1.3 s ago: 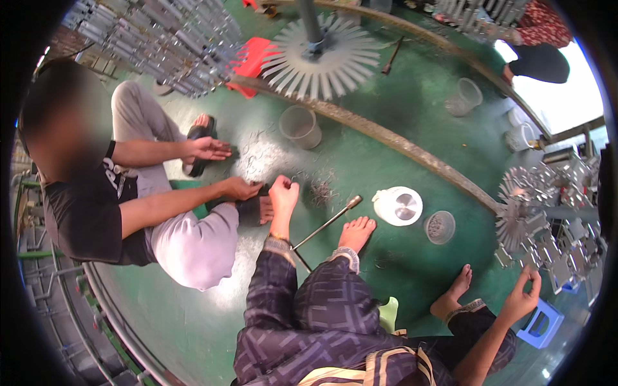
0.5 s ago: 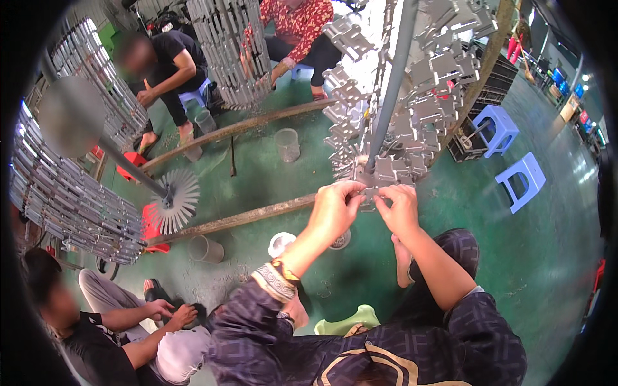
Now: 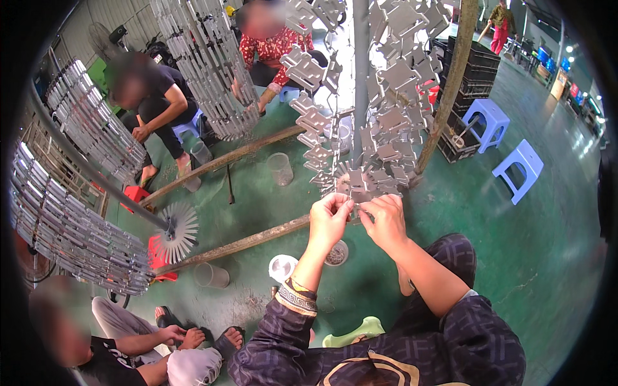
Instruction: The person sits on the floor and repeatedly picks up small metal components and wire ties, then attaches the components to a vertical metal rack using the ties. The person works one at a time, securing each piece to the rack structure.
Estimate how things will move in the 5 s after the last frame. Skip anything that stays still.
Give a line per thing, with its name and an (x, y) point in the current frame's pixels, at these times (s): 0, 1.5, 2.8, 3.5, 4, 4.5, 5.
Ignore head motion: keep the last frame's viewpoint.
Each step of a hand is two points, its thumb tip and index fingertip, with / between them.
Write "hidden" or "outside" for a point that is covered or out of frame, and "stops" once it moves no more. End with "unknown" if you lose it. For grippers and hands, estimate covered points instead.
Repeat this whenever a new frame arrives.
flat slotted metal plate: (358, 205) (357, 217) (360, 223) (378, 187) (372, 174) (376, 179) (381, 183)
thin wire tie: (353, 203) (347, 223) (358, 218) (366, 203) (374, 196) (379, 197) (381, 200)
left hand: (350, 202)/(350, 205) (339, 220)/(339, 221) (353, 216)/(351, 221) (362, 206)/(356, 208) (369, 197)/(360, 198) (376, 200)/(364, 200) (376, 202)/(368, 200)
right hand: (363, 213)/(365, 209) (364, 218)/(361, 213) (364, 224)/(364, 220) (379, 189)/(385, 184) (375, 177)/(378, 186) (379, 184)/(381, 195) (372, 213)/(384, 198)

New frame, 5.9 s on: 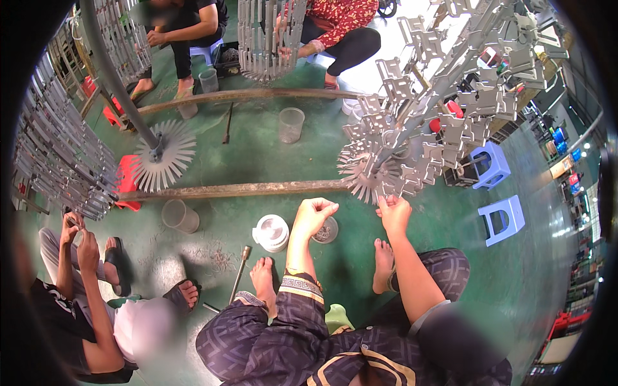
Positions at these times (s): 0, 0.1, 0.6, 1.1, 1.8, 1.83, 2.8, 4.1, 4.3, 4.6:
flat slotted metal plate: (391, 187) (389, 184) (384, 186) (379, 190) (380, 185) (380, 185) (377, 190) (369, 195) stops
thin wire tie: hidden hidden hidden hidden hidden hidden (224, 235) (360, 208) stops
left hand: (336, 206)/(334, 209) (335, 210)/(333, 215) (286, 201)/(282, 196) (216, 262)/(215, 261) (230, 277)/(229, 278) (230, 278)/(228, 279) (220, 235)/(217, 232) (353, 209)/(358, 206) stops
right hand: (380, 196)/(384, 203) (378, 194)/(382, 202) (376, 191)/(379, 201) (380, 191)/(382, 201) (381, 187)/(383, 197) (381, 187)/(383, 198) (378, 192)/(381, 200) (371, 200)/(369, 208) stops

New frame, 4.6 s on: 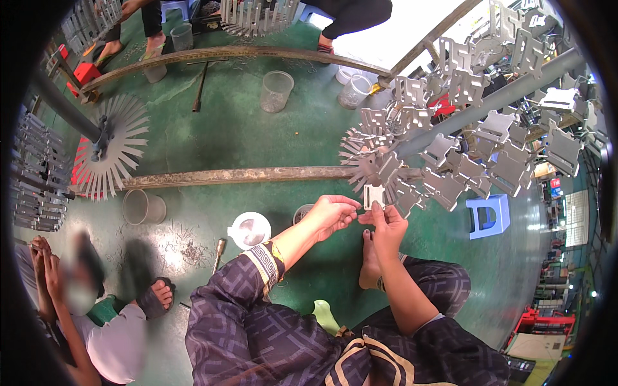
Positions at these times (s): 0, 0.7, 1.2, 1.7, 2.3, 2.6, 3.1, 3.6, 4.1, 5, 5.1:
left hand: (352, 209)/(358, 207) (351, 209)/(356, 207) (352, 210)/(357, 209) (351, 213)/(357, 211) (356, 215)/(360, 212) (354, 220)/(358, 216) (355, 212)/(360, 210) (346, 208)/(351, 204) (358, 216)/(357, 209) (349, 233)/(347, 231) (331, 238)/(330, 233)

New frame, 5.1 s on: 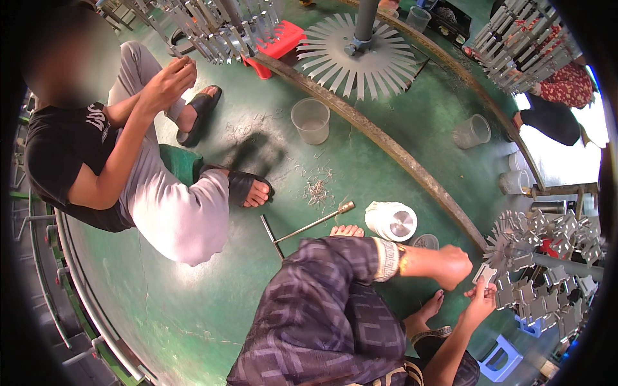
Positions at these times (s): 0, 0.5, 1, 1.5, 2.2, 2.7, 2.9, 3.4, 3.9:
flat slotted metal plate: (485, 275) (492, 278) (498, 277) (495, 277) (490, 277) (488, 278) stops
left hand: (446, 276)/(447, 272) (290, 184)/(288, 180) (271, 141)/(263, 128) (270, 160)/(270, 160) (297, 155)/(295, 154) (466, 275)/(464, 277) (469, 276)/(467, 279) stops
right hand: (483, 278)/(482, 284) (491, 280)/(491, 286) (497, 282)/(496, 289) (495, 281)/(493, 289) (488, 280)/(487, 285) (485, 282)/(482, 288) (482, 285)/(480, 289) (480, 284)/(479, 287) (481, 282)/(481, 284)

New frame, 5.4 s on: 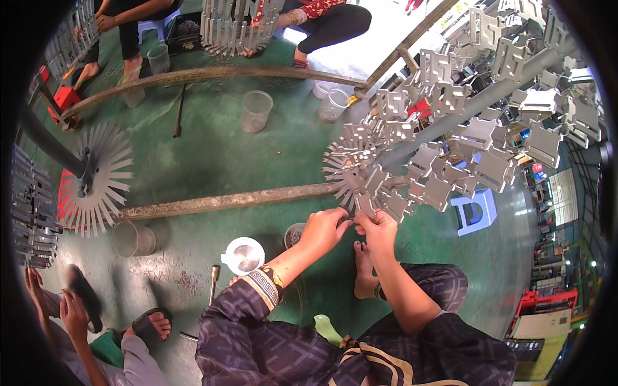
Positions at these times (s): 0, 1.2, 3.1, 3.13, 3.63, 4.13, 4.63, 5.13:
flat slotted metal plate: (364, 204) (369, 200) (377, 208) (378, 207) (381, 204) (380, 204) (375, 206) (369, 202)
left hand: (347, 221)/(344, 217) (356, 219)/(350, 227) (216, 306)/(209, 302) (218, 308)/(210, 303) (216, 319)/(213, 313) (193, 300)/(193, 301) (186, 289)/(187, 289) (178, 297)/(178, 297)
right hand: (359, 212)/(360, 215) (369, 211)/(372, 214) (378, 214)/(381, 222) (378, 214)/(381, 221) (381, 211)/(384, 219) (381, 211)/(385, 220) (379, 210)/(383, 220) (368, 209)/(373, 218)

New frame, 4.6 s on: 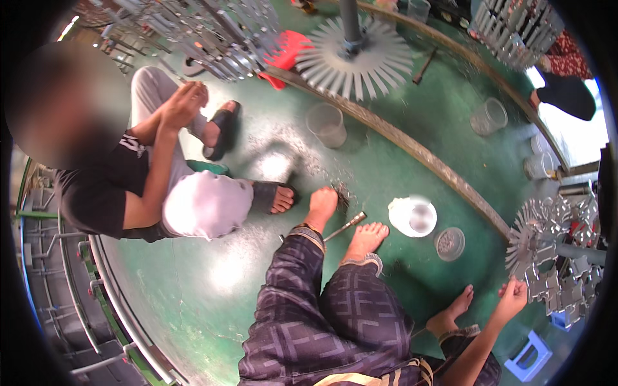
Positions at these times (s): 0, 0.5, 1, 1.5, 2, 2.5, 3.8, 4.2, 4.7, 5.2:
flat slotted metal plate: (517, 271) (516, 264) (516, 265) (533, 285) (560, 285) (559, 296) (567, 312) (565, 311) (564, 315) (562, 320)
thin wire tie: hidden hidden hidden hidden (567, 290) (571, 300) hidden hidden (573, 308) (569, 319)
left hand: (330, 196)/(329, 196) (321, 195)/(321, 195) (374, 195)/(379, 189) (531, 299)/(538, 295) (565, 289)/(565, 286) (574, 296)/(575, 292) unknown
right hand: (516, 276)/(511, 286) (511, 268)/(507, 278) (509, 273)/(506, 281) (528, 290)/(529, 293) (560, 291)/(567, 295) (559, 300)/(560, 300) (564, 323)/(566, 321) (563, 322)/(565, 320) (561, 325)/(564, 324) (556, 333)/(562, 330)

